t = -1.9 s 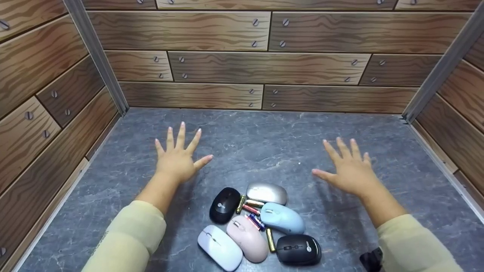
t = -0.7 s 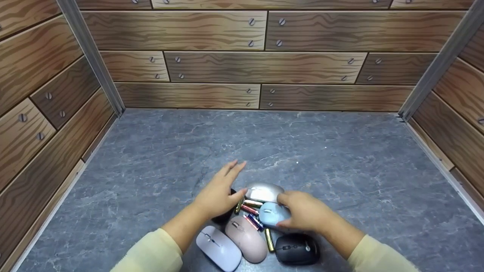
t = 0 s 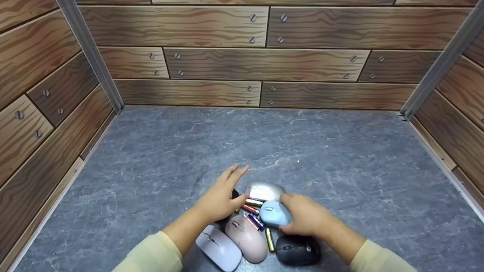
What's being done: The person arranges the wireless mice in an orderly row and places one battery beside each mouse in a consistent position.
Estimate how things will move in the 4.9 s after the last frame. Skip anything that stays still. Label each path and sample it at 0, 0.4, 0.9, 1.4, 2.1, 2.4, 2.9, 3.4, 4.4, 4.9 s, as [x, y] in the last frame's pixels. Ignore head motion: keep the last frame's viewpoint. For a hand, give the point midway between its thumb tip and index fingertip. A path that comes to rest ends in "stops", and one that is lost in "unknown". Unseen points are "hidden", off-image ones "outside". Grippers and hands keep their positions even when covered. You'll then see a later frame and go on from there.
light blue mouse: [278, 215] [279, 202] [284, 168] [303, 142] [316, 158] [316, 162] stops
left hand: [256, 182] [258, 182] [273, 162] [287, 133] [298, 143] [300, 146] [300, 147] [287, 139] [255, 158] [252, 166]
right hand: [286, 218] [288, 209] [292, 177] [309, 151] [324, 157] [323, 163] [322, 162] [310, 149] [275, 169] [271, 181]

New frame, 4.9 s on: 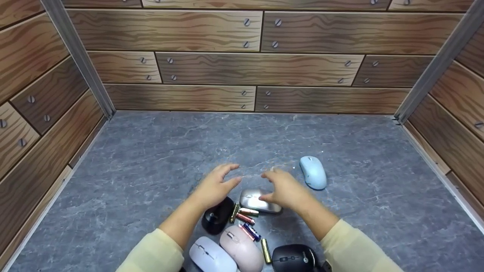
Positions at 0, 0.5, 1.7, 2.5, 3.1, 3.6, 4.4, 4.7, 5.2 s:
silver mouse: [259, 201] [257, 199] [260, 191] [263, 166] [263, 168] [260, 171] stops
left hand: [247, 174] [245, 185] [246, 185] [252, 164] [252, 162] [252, 162] [252, 162] [249, 161] [246, 165]
right hand: [267, 190] [267, 201] [273, 197] [273, 175] [270, 174] [267, 175] [265, 173] [268, 170] [277, 164]

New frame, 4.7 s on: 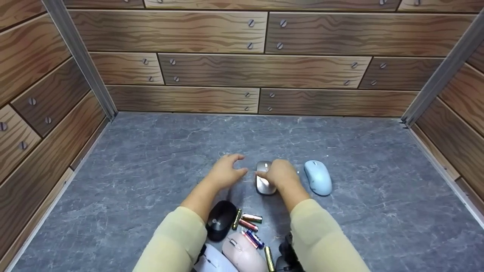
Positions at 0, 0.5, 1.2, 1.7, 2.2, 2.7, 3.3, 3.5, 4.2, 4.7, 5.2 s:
small glossy black mouse: [222, 221] [222, 221] [222, 221] [225, 217] [227, 213] [226, 213] [221, 199] [221, 189] [216, 173] [220, 175] [220, 176]
left hand: [253, 166] [249, 170] [248, 190] [241, 207] [236, 216] [234, 218] [229, 205] [229, 195] [225, 177] stops
right hand: [272, 175] [281, 169] [277, 191] [275, 195] [273, 199] [272, 199] [270, 192] [268, 186] [258, 173] stops

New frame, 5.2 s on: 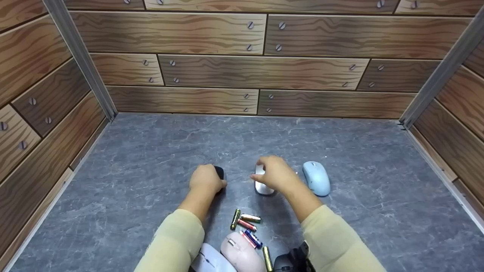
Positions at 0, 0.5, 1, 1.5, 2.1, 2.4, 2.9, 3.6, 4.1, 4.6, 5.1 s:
pale lavender-white mouse: [213, 261] [213, 261] [213, 261] [213, 261] [213, 261] [213, 261] [214, 266] [210, 261] [209, 254] [207, 231] [209, 226]
left hand: [226, 180] [226, 180] [221, 177] [219, 186] [219, 218] [217, 239] [219, 239] [224, 242] [219, 247] [217, 225] [220, 213]
right hand: [261, 174] [261, 175] [267, 177] [269, 190] [268, 194] [267, 195] [267, 195] [267, 196] [267, 197] [267, 193] [264, 187]

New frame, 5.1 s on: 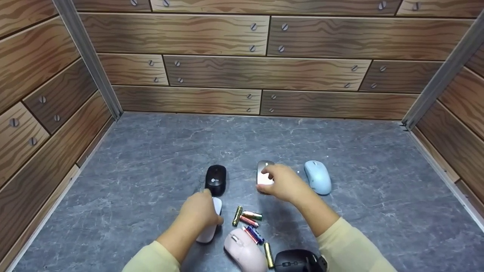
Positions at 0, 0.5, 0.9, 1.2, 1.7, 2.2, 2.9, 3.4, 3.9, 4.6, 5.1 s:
pale lavender-white mouse: [211, 221] [212, 221] [210, 223] [212, 234] stops
pink mouse: [246, 250] [246, 250] [246, 250] [246, 250] [246, 250] [246, 250] [238, 250] [237, 252] [250, 219] [275, 209] [274, 215]
left hand: [223, 210] [223, 209] [222, 209] [222, 203] [231, 198] [238, 204] [239, 205] [239, 205] [238, 201] [251, 196] [251, 197]
right hand: [265, 185] [265, 185] [265, 186] [266, 188] [270, 196] [255, 230] [244, 253] [245, 251] [258, 222] [280, 209] [278, 213]

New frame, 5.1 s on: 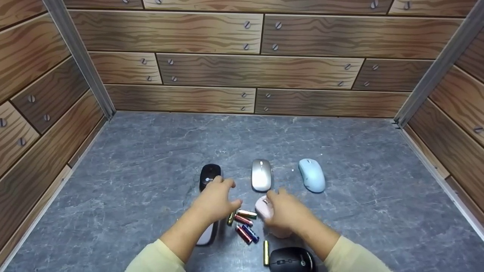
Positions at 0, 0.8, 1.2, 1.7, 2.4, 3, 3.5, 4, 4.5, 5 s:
large matte black mouse: [292, 260] [292, 260] [292, 260] [292, 260] [292, 260] [291, 267] [289, 266] [287, 265] [292, 261] [310, 224]
red and blue battery: [244, 235] [244, 235] [244, 235] [244, 235] [225, 270] hidden hidden hidden hidden hidden
left hand: [246, 195] [243, 196] [245, 197] [247, 200] [229, 256] [237, 231] [235, 225] [236, 229] [242, 231] [263, 212]
right hand: [273, 211] [267, 212] [267, 212] [271, 208] [296, 251] [301, 261] [300, 264] [294, 264] [300, 259] [312, 228]

